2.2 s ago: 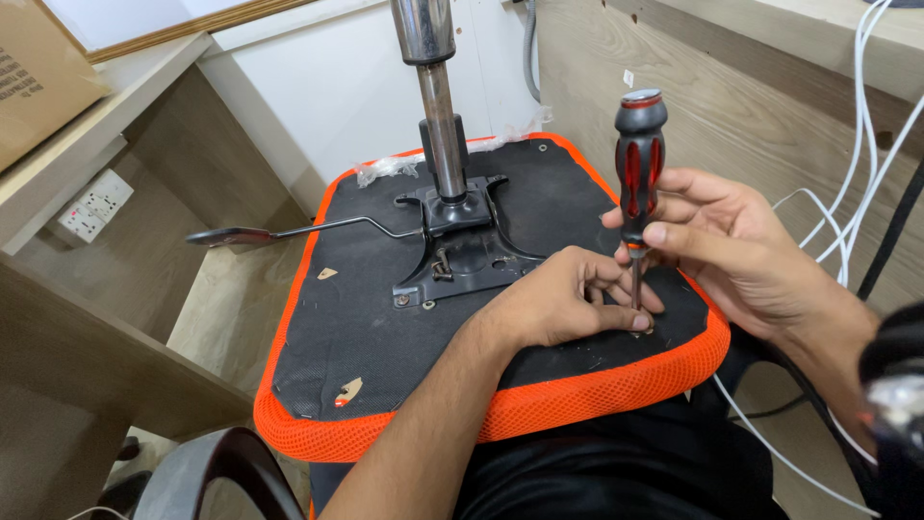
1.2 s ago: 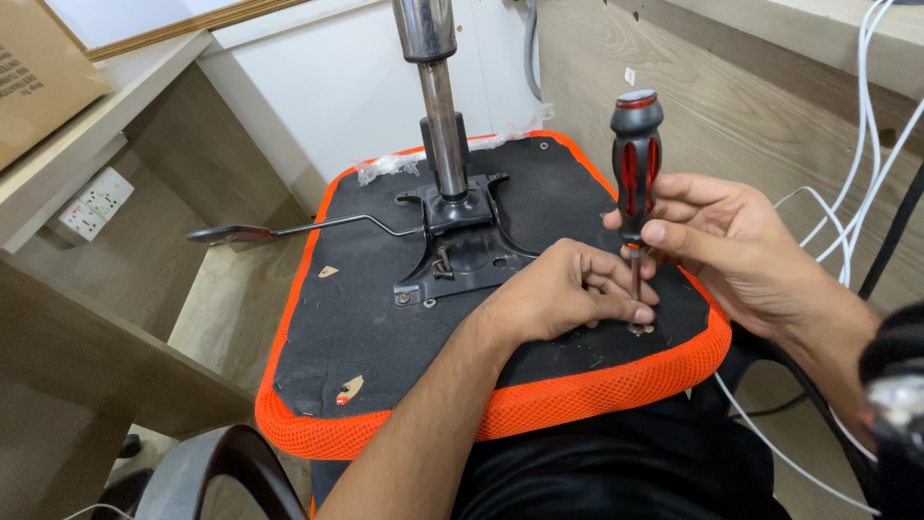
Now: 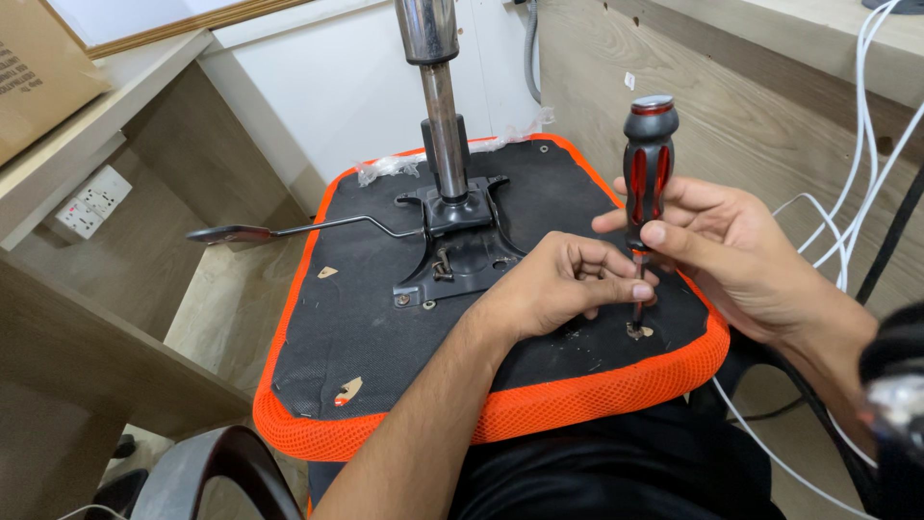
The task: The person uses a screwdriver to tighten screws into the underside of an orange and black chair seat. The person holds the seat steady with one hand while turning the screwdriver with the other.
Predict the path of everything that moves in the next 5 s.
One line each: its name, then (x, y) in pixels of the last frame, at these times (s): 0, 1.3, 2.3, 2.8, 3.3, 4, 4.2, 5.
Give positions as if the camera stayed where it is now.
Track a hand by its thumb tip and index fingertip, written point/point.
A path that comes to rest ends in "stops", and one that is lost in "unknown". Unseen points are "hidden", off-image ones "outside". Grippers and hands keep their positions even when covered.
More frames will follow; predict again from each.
left hand: (642, 292)/(644, 290) (644, 278)/(655, 285) (642, 281)/(661, 288) (645, 278)/(661, 285) stops
right hand: (652, 230)/(623, 192) (639, 234)/(618, 190) (645, 225)/(606, 188) (655, 222)/(616, 187) (646, 229)/(616, 188) (640, 231)/(618, 190) (631, 223)/(603, 187) (635, 228)/(606, 189)

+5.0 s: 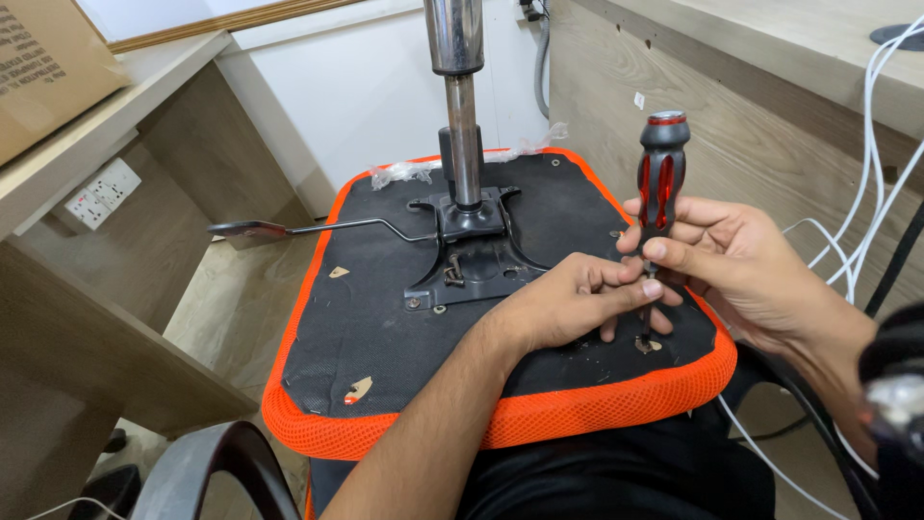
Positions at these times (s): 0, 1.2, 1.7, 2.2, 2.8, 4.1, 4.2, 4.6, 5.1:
red and black screwdriver: (657, 215) (662, 216) (668, 218) (664, 221) (668, 223) (680, 213) (681, 213) (666, 182) (666, 180)
left hand: (659, 288)/(676, 303) (661, 295)/(675, 309) (661, 308)/(675, 312) (662, 307)/(675, 313) (665, 318)/(674, 315) (663, 364)/(632, 343) (665, 362)/(637, 342) (654, 349)/(645, 335) (570, 282)/(566, 266)
right hand: (653, 243)/(624, 204) (659, 245)/(625, 199) (663, 250)/(631, 217) (671, 251)/(628, 219) (672, 254)/(637, 215) (675, 236)/(644, 200) (669, 235)/(635, 186) (657, 203)/(633, 160) (640, 190)/(625, 160)

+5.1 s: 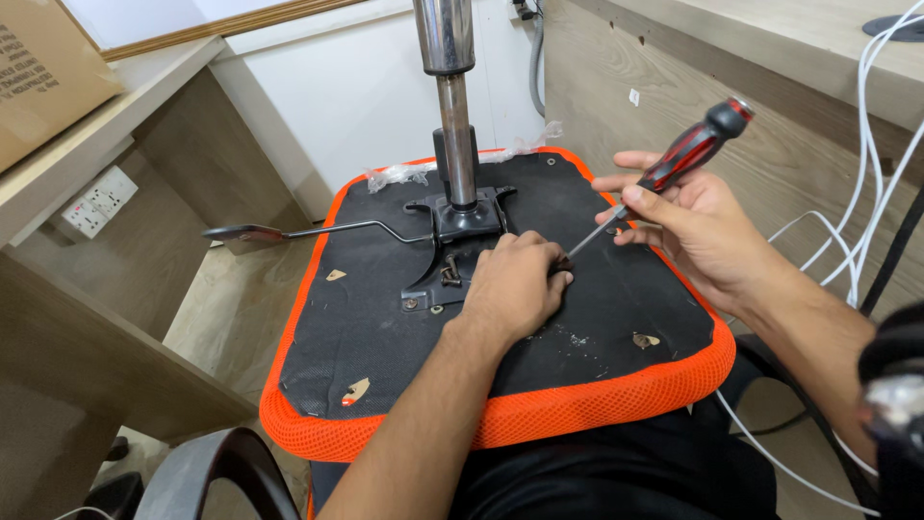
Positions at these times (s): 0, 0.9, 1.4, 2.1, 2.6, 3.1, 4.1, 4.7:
red and black screwdriver: (658, 178) (613, 167) (599, 179) (584, 175) (580, 176) (590, 165) (579, 174) (570, 184)
left hand: (566, 281)/(561, 266) (463, 235)/(489, 224) (511, 258)/(526, 247) (544, 284)/(541, 272) (542, 275)/(544, 273) (524, 272)/(546, 263) (527, 273)/(543, 271) (551, 265)/(555, 248)
right hand: (632, 188)/(617, 158) (589, 180)/(572, 160) (575, 197)/(565, 172) (559, 195)/(546, 167) (573, 196)/(585, 155) (585, 177)/(592, 150) (574, 193)/(577, 161) (566, 212)/(578, 168)

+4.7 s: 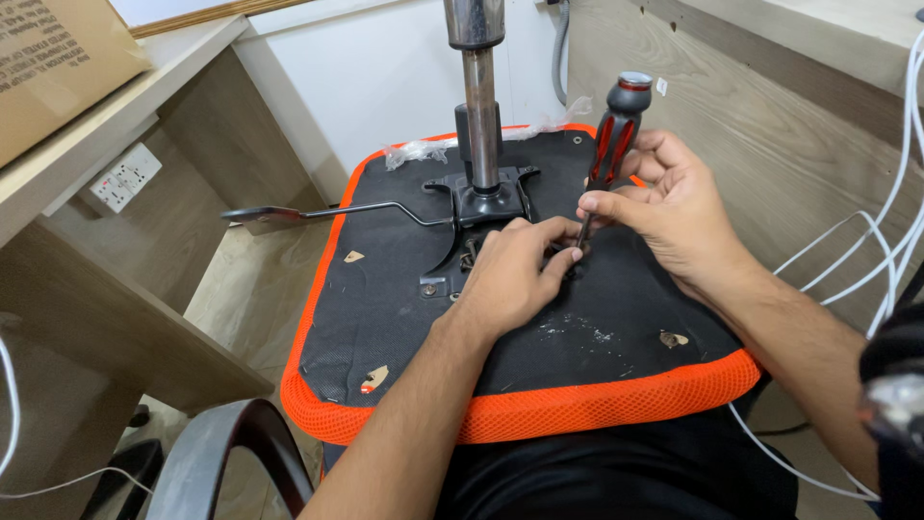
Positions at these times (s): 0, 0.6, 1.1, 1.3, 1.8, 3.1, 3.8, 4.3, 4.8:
red and black screwdriver: (603, 169) (591, 172) (597, 172) (592, 169) (595, 174) (583, 169) (579, 166) (590, 158) (589, 160)
left hand: (578, 254)/(583, 235) (577, 243)/(585, 238) (579, 243)/(576, 243) (581, 243)/(571, 246) (583, 244)/(572, 243) (576, 256)/(573, 251) (587, 254)/(560, 257) (576, 283)/(567, 256) (579, 274)/(564, 270)
right hand: (597, 198)/(613, 152) (589, 199)/(594, 167) (597, 197)/(597, 163) (595, 196)/(598, 166) (588, 203)/(586, 185) (585, 199)/(573, 186) (585, 200)/(578, 176) (596, 190)/(591, 160) (592, 192)/(580, 166)

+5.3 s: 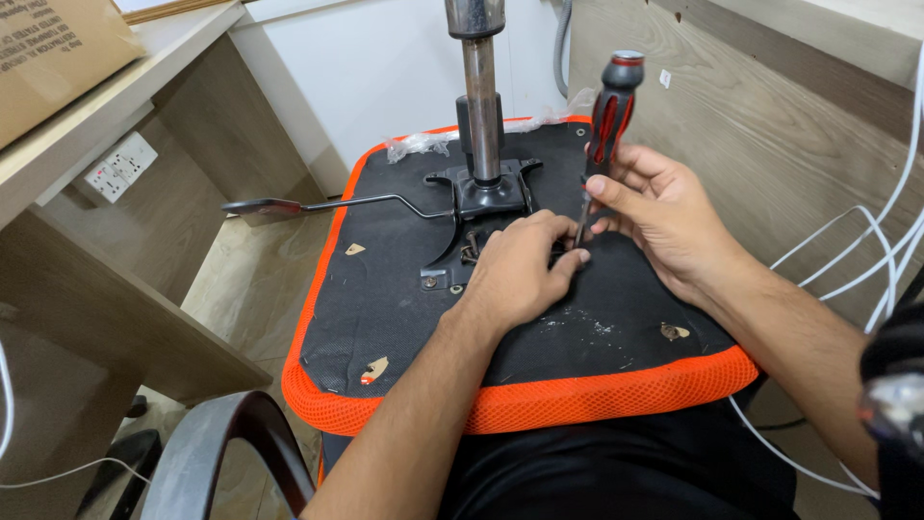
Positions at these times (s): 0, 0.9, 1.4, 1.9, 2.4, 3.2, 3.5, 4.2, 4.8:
left hand: (585, 258)/(574, 247) (573, 240)/(571, 239) (576, 238)/(573, 237) (578, 242)/(573, 240) (579, 240)/(568, 237) (574, 239)/(574, 233) (576, 244)/(567, 235) (579, 240)/(573, 229) (573, 246)/(573, 243)
right hand: (593, 181)/(587, 161) (589, 183)/(584, 162) (594, 181)/(584, 161) (590, 186)/(583, 169) (587, 188)/(577, 169) (595, 180)/(577, 169) (587, 188)/(588, 168) (587, 190)/(580, 167) (586, 189)/(578, 179)

